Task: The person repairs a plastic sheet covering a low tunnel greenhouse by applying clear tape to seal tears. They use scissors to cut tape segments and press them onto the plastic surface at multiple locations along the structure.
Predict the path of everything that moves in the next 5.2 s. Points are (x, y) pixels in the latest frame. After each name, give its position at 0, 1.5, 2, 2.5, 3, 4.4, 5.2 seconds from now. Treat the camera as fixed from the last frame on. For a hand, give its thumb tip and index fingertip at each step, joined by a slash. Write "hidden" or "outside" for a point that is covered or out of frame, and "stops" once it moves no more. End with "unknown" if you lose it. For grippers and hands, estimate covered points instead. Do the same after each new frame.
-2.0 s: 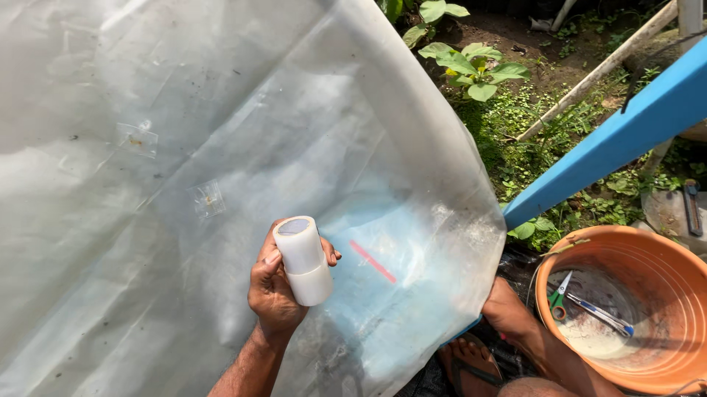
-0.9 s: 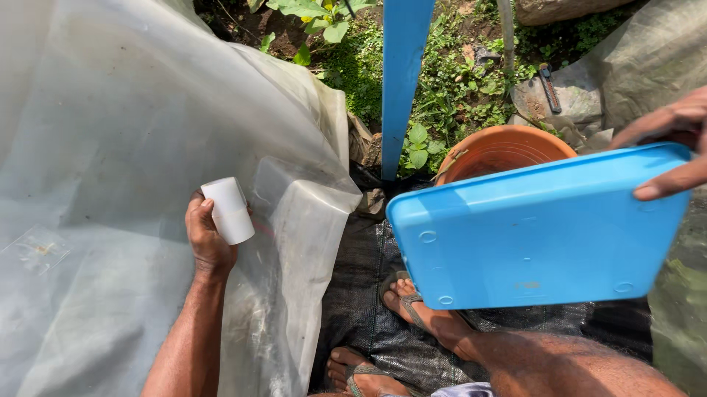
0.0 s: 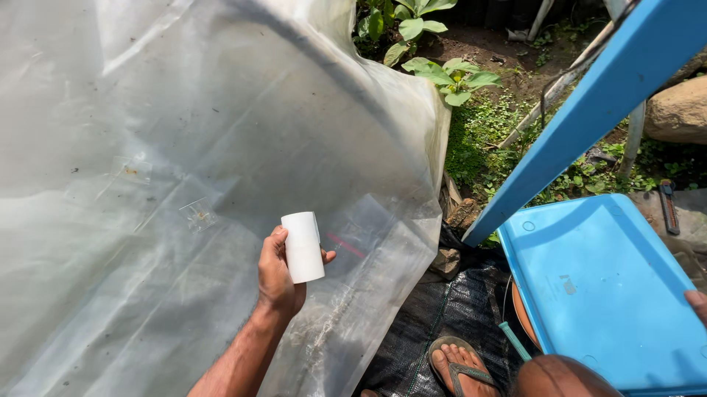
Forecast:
roll of clear tape: (303, 247) outside hidden hidden hidden hidden hidden
blue plastic tray: (605, 292) (559, 257) stops
red-handled scissors: hidden hidden hidden hidden (206, 194) outside outside
left hand: (281, 231)/(305, 227) outside unknown
right hand: (652, 323)/(660, 315) outside outside/(455, 362) (419, 265)/(435, 250) (193, 203)/(240, 197) outside outside

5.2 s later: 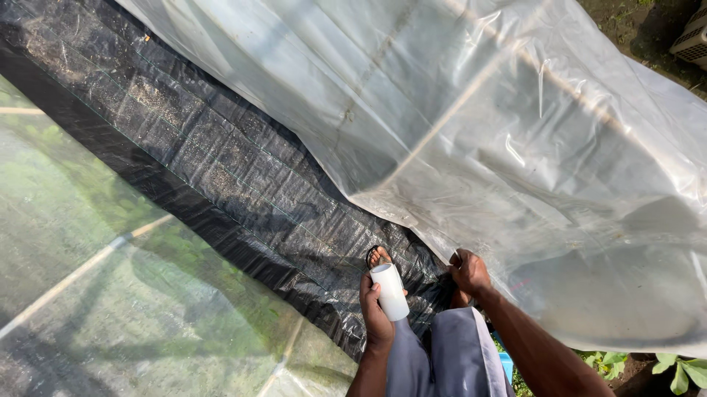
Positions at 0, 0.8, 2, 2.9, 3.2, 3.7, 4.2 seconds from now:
roll of clear tape: (390, 292) (246, 240) outside outside outside outside outside
red-handled scissors: (457, 259) (368, 173) (102, 27) outside outside outside outside
left hand: (375, 287)/(383, 271) (228, 240)/(235, 228) outside outside outside outside outside
right hand: (448, 265)/(455, 264) (352, 169)/(357, 181) (86, 16)/(102, 30) outside outside outside outside

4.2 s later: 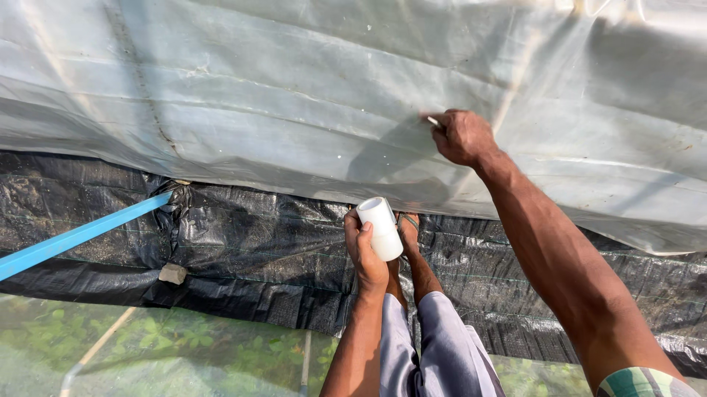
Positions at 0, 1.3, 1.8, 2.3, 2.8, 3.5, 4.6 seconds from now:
roll of clear tape: (380, 228) (414, 175) (415, 180) (408, 182) (433, 161) (480, 113) (464, 87)
red-handled scissors: (435, 122) (460, 150) (457, 148) (433, 157) (455, 103) (479, 62) (443, 56)
left hand: (367, 225)/(369, 207) (422, 169)/(414, 144) (422, 173)/(415, 150) (409, 166)/(387, 166) (426, 144)/(411, 139) (469, 107)/(452, 111) (449, 75)/(449, 90)
right hand: (440, 129)/(434, 110) (430, 163)/(432, 165) (430, 165)/(433, 166) (414, 164)/(422, 160) (440, 130)/(448, 125) (470, 84)/(482, 75) (448, 59)/(465, 42)

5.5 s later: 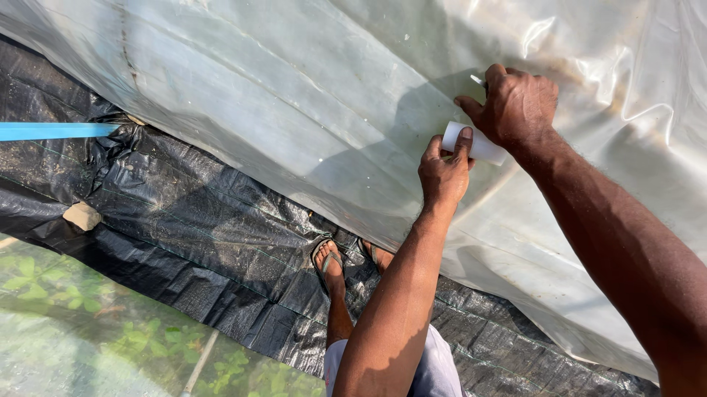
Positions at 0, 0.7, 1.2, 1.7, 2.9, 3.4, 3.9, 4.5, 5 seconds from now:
roll of clear tape: (474, 143) (476, 149) (474, 154) (473, 156) (474, 156) (474, 157) (472, 157) (471, 159) (439, 189)
red-handled scissors: (479, 82) (530, 201) (548, 135) (535, 150) (508, 144) (508, 144) (498, 141) (488, 137) (523, 116)
left hand: (468, 131)/(462, 145) (462, 142)/(458, 150) (458, 146)/(455, 149) (458, 148)/(456, 150) (458, 149)/(458, 151) (456, 149)/(456, 150) (457, 149)/(457, 151) (455, 151)/(457, 152) (418, 179)/(423, 176)
right hand: (463, 109)/(497, 95) (520, 222)/(515, 205) (563, 150)/(535, 133) (545, 164)/(553, 161) (519, 157)/(528, 155) (520, 161)/(526, 157) (508, 156)/(514, 153) (503, 155)/(501, 147) (515, 137)/(516, 120)

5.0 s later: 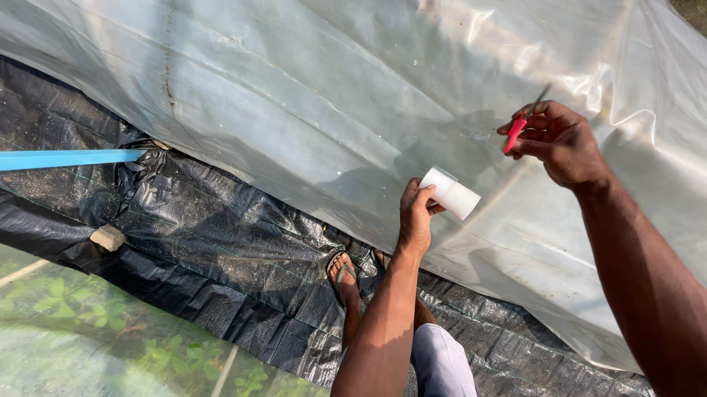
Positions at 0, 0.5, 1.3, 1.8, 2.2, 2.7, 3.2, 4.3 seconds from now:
roll of clear tape: (450, 193) (443, 209) (446, 209) (440, 210) (438, 207) (439, 213) (394, 222) (256, 277)
red-handled scissors: (521, 124) (505, 118) (507, 107) (506, 112) (505, 107) (494, 100) (532, 106) (356, 223)
left hand: (430, 185)/(435, 182) (425, 193)/(429, 194) (429, 192)/(434, 195) (421, 191)/(423, 195) (419, 191)/(422, 195) (419, 195)/(424, 198) (371, 209)/(378, 210) (228, 271)/(244, 263)
right hand: (516, 142)/(516, 127) (473, 131)/(504, 137) (480, 129)/(508, 133) (483, 133)/(506, 131) (484, 132)/(505, 130) (461, 129)/(498, 131) (499, 127)/(522, 137) (339, 219)/(339, 215)

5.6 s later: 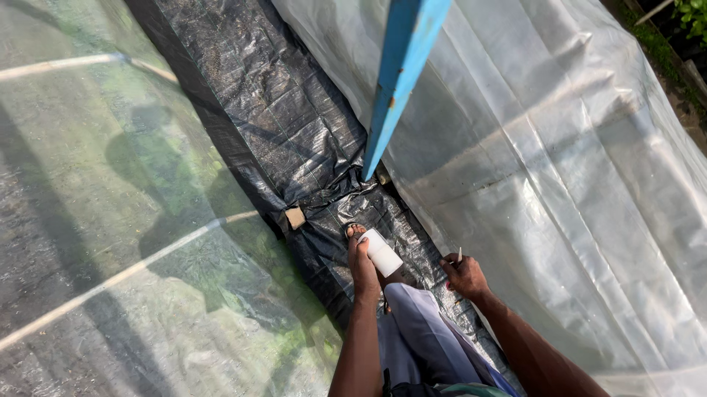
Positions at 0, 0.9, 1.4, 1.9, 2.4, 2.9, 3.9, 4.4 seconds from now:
roll of clear tape: (381, 253) (298, 141) (291, 40) outside outside outside outside outside
red-handled scissors: (456, 267) (345, 174) (330, 118) (290, 36) (289, 3) outside outside outside
left hand: (364, 240)/(366, 231) (284, 128)/(290, 125) (281, 19)/(292, 23) outside outside outside outside outside
right hand: (442, 263)/(443, 265) (332, 177)/(336, 181) (319, 105)/(321, 112) (286, 24)/(286, 29) outside outside outside outside

